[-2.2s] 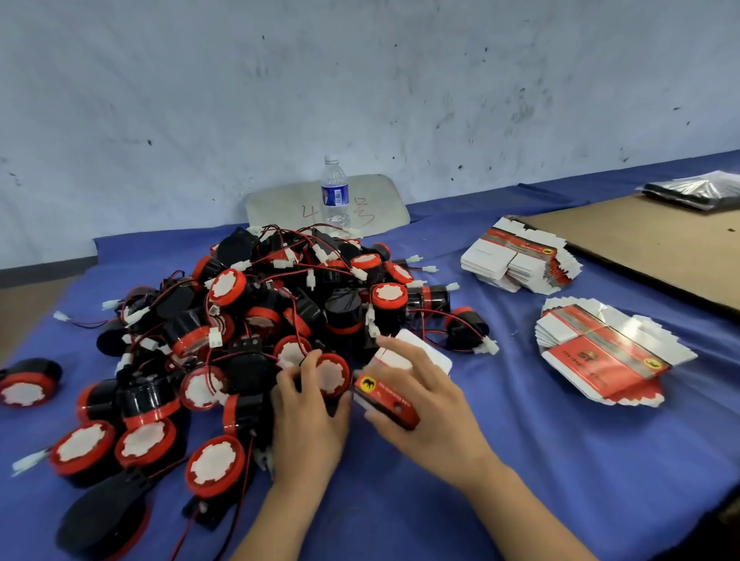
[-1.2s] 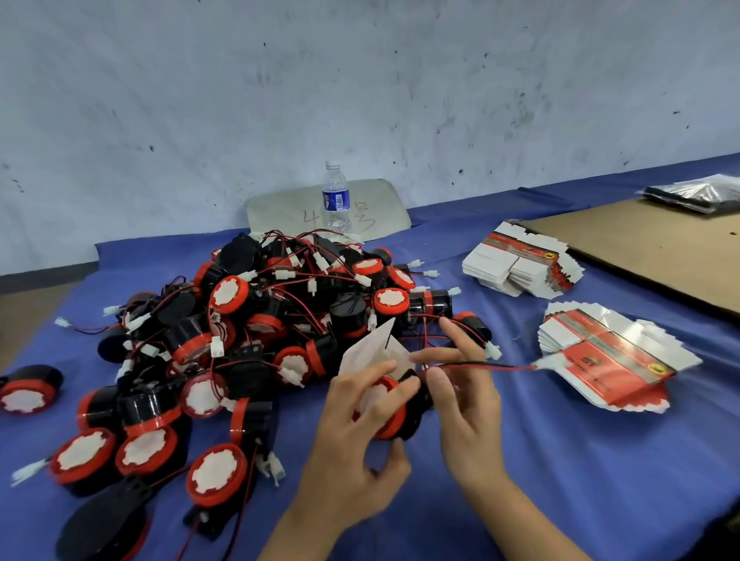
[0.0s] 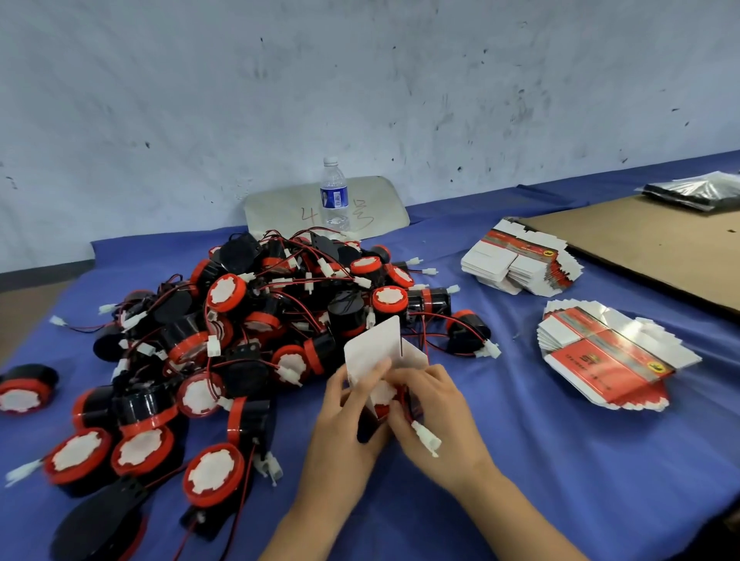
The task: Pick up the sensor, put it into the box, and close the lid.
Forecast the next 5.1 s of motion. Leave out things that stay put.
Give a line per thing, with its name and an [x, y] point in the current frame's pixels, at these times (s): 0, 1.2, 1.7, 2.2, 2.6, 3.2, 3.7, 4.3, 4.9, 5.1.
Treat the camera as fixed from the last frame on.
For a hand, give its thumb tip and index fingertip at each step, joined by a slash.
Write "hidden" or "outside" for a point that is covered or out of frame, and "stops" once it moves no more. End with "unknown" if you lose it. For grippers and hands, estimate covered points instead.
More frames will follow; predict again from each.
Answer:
red and black round sensor: [386, 399] [397, 417] [397, 417] [391, 410] [396, 405] [400, 405] hidden hidden hidden hidden
red and white packaging box: [384, 372] [391, 401] [391, 404] [393, 402] [396, 400] [401, 392] [387, 386] [389, 391] [393, 391] [399, 401]
left hand: [395, 419]/[396, 361] [433, 435]/[394, 354] [430, 433]/[389, 353] [418, 426]/[382, 354] [415, 418]/[388, 355] [415, 419]/[384, 350] [408, 423]/[416, 371] [392, 410]/[417, 388] [392, 416]/[404, 389] [416, 423]/[417, 404]
right hand: [388, 400]/[379, 387] [416, 370]/[402, 347] [416, 378]/[413, 379] [407, 395]/[403, 396] [416, 377]/[406, 370] [429, 394]/[422, 414] [418, 396]/[417, 419] [420, 374]/[416, 358] [404, 389]/[396, 366] [391, 384]/[405, 389]

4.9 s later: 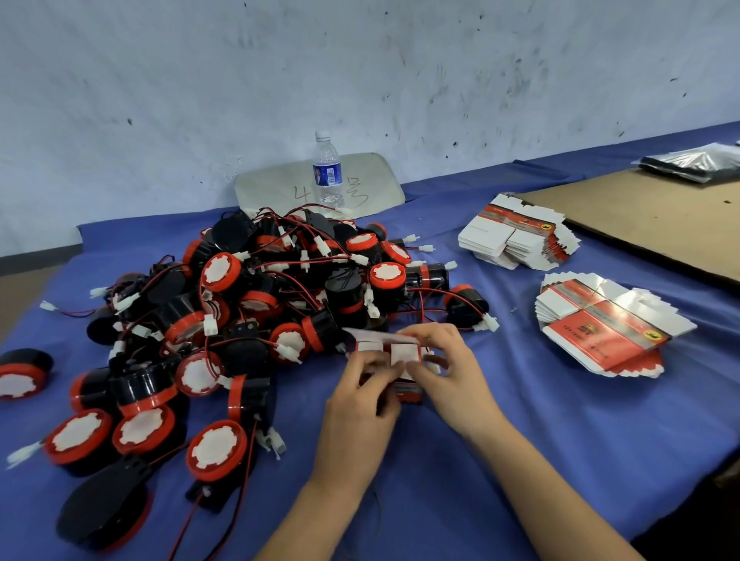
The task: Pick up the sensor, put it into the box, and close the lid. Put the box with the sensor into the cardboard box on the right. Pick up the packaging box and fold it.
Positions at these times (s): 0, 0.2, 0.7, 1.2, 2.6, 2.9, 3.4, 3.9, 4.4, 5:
red and white packaging box: [393, 364] [399, 373] [402, 374] [399, 376] [436, 402] [436, 391] outside hidden hidden hidden
red and white packaging box: [616, 330] [616, 330] [616, 330] [616, 330] [616, 330] [616, 330] [616, 330] [616, 330] [604, 324] [585, 307]
left hand: [392, 390]/[404, 363] [416, 395]/[417, 376] [398, 385]/[409, 375] [372, 376]/[380, 356] [447, 432]/[428, 386] [445, 422]/[417, 367] [387, 390]/[387, 349] [391, 393]/[404, 361] [396, 392]/[409, 364] [394, 393]/[410, 368]
right hand: [404, 363]/[395, 340] [391, 357]/[405, 362] [396, 352]/[390, 346] [388, 376]/[383, 359] [435, 394]/[445, 376] [447, 371]/[447, 368] outside [724, 245]/[729, 228] [649, 326]/[630, 314] [603, 298]/[586, 294]

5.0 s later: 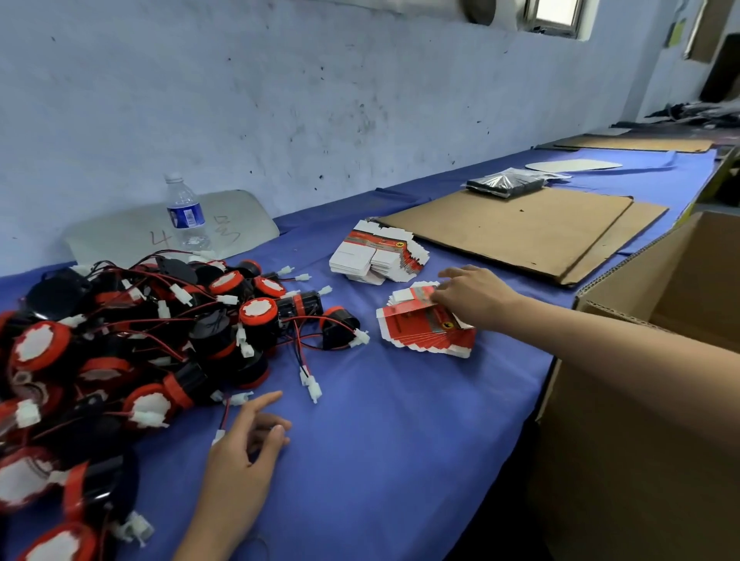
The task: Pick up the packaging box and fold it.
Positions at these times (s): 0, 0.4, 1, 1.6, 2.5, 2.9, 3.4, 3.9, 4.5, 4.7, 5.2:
red and white packaging box: [430, 308] [452, 274] [254, 394] [225, 402] [262, 401] [246, 394] [226, 391] [231, 413] [240, 402] [227, 410] [249, 423]
left hand: [277, 429]/[287, 399] [280, 430]/[288, 399] [281, 418]/[260, 399] [240, 407]/[190, 386] [266, 453]/[207, 348] [249, 413]/[197, 354] [186, 408]/[181, 369] [209, 406]/[207, 370] [221, 414]/[191, 363] [208, 419]/[191, 376] [236, 407]/[182, 354]
right hand: [444, 298]/[433, 297] [446, 240]/[432, 232] [281, 338]/[283, 362] [279, 358]/[234, 384] [274, 340]/[249, 378] [267, 347]/[247, 380] [261, 360]/[254, 363] [258, 377]/[237, 363] [278, 369]/[257, 332] [255, 367]/[241, 338] [265, 361]/[246, 382]

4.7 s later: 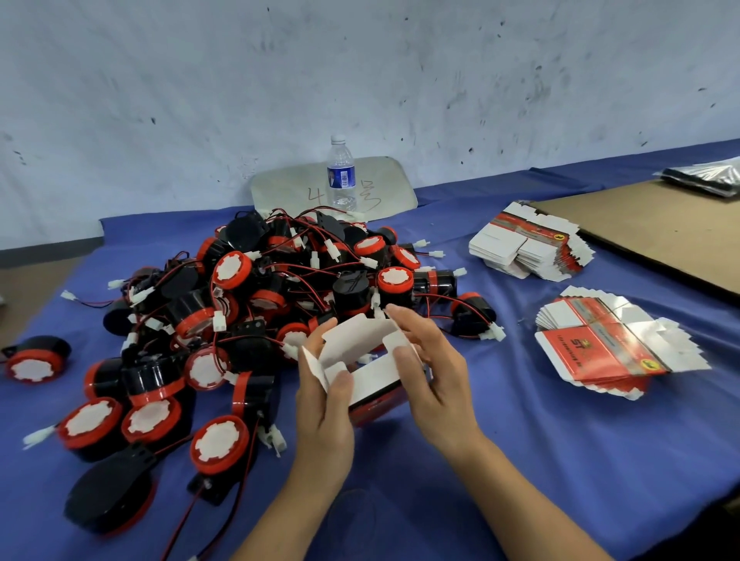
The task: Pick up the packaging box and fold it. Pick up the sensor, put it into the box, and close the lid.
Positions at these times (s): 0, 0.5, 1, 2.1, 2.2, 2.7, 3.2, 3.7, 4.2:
red and white packaging box: [368, 370] [385, 389] [388, 411] [379, 395] [378, 396] [414, 405] [377, 374] [295, 345] [335, 351]
red and black round sensor: [351, 290] [351, 290] [351, 290] [351, 290] [351, 290] [351, 290] [338, 294] [367, 272] [504, 275]
left hand: [347, 372]/[339, 328] [374, 369]/[336, 306] [366, 364]/[379, 372] [365, 377]/[397, 379] [366, 374]/[399, 378] [394, 357]/[380, 330] [353, 355]/[404, 365] [302, 355]/[343, 336] [325, 358]/[371, 354]
right hand: [397, 336]/[389, 304] [406, 333]/[383, 347] [399, 338]/[387, 299] [414, 327]/[379, 357] [412, 326]/[377, 354] [438, 316]/[416, 333] [357, 305]/[349, 290] [345, 288]/[374, 270] [511, 265]/[504, 246]

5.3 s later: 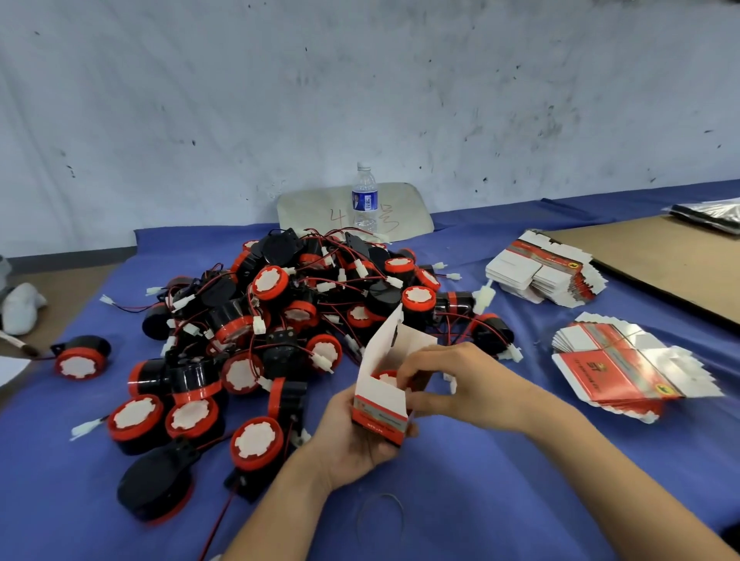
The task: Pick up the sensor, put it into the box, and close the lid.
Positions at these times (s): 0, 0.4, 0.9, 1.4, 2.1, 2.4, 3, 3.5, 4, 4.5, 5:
red and white packaging box: [390, 384] [406, 378] [409, 386] [411, 386] [411, 387] [412, 387] [409, 387] [414, 387] [414, 381] [413, 375] [414, 371]
red and black round sensor: [391, 379] [395, 385] [399, 392] [400, 390] [401, 391] [403, 391] [403, 392] [405, 390] hidden hidden hidden
left hand: [379, 381]/[414, 394] [401, 370]/[397, 373] [414, 399]/[392, 353] [423, 397]/[397, 359] [420, 398]/[398, 365] [425, 397]/[394, 356] [421, 397]/[400, 364] [424, 397]/[388, 354] [427, 408]/[409, 381] [418, 410]/[425, 370] [438, 420]/[431, 391]
right hand: [399, 394]/[394, 381] [415, 385]/[401, 364] [483, 346]/[501, 312] [458, 334]/[460, 287] [433, 349]/[434, 346] [423, 347]/[425, 339] [430, 370]/[414, 356] [430, 381]/[423, 385] [431, 382]/[425, 374] [436, 382]/[426, 372] [437, 380]/[432, 376]

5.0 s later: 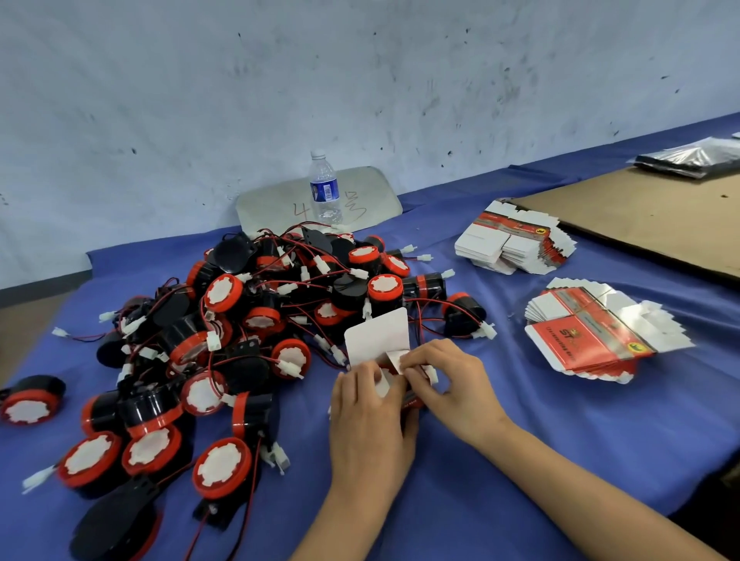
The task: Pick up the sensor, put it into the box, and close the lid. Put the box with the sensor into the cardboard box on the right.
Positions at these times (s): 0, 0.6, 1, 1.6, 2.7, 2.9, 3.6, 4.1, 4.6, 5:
red and white packaging box: [385, 364] [404, 374] [406, 379] [397, 389] [393, 387] [407, 397] [451, 379] outside hidden hidden
left hand: [415, 411]/[405, 382] [420, 405]/[419, 377] [417, 400]/[417, 382] [373, 387]/[373, 372] [394, 412]/[389, 375] [422, 424]/[402, 366] [429, 428]/[402, 363] [425, 406]/[416, 365] [417, 415]/[419, 372] [418, 417]/[422, 378]
right hand: [410, 370]/[403, 368] [437, 306]/[438, 319] [392, 334]/[380, 337] [387, 386]/[377, 364] [407, 407]/[379, 367] [415, 373]/[409, 359] [462, 337]/[455, 351] outside outside [605, 368]/[562, 308]

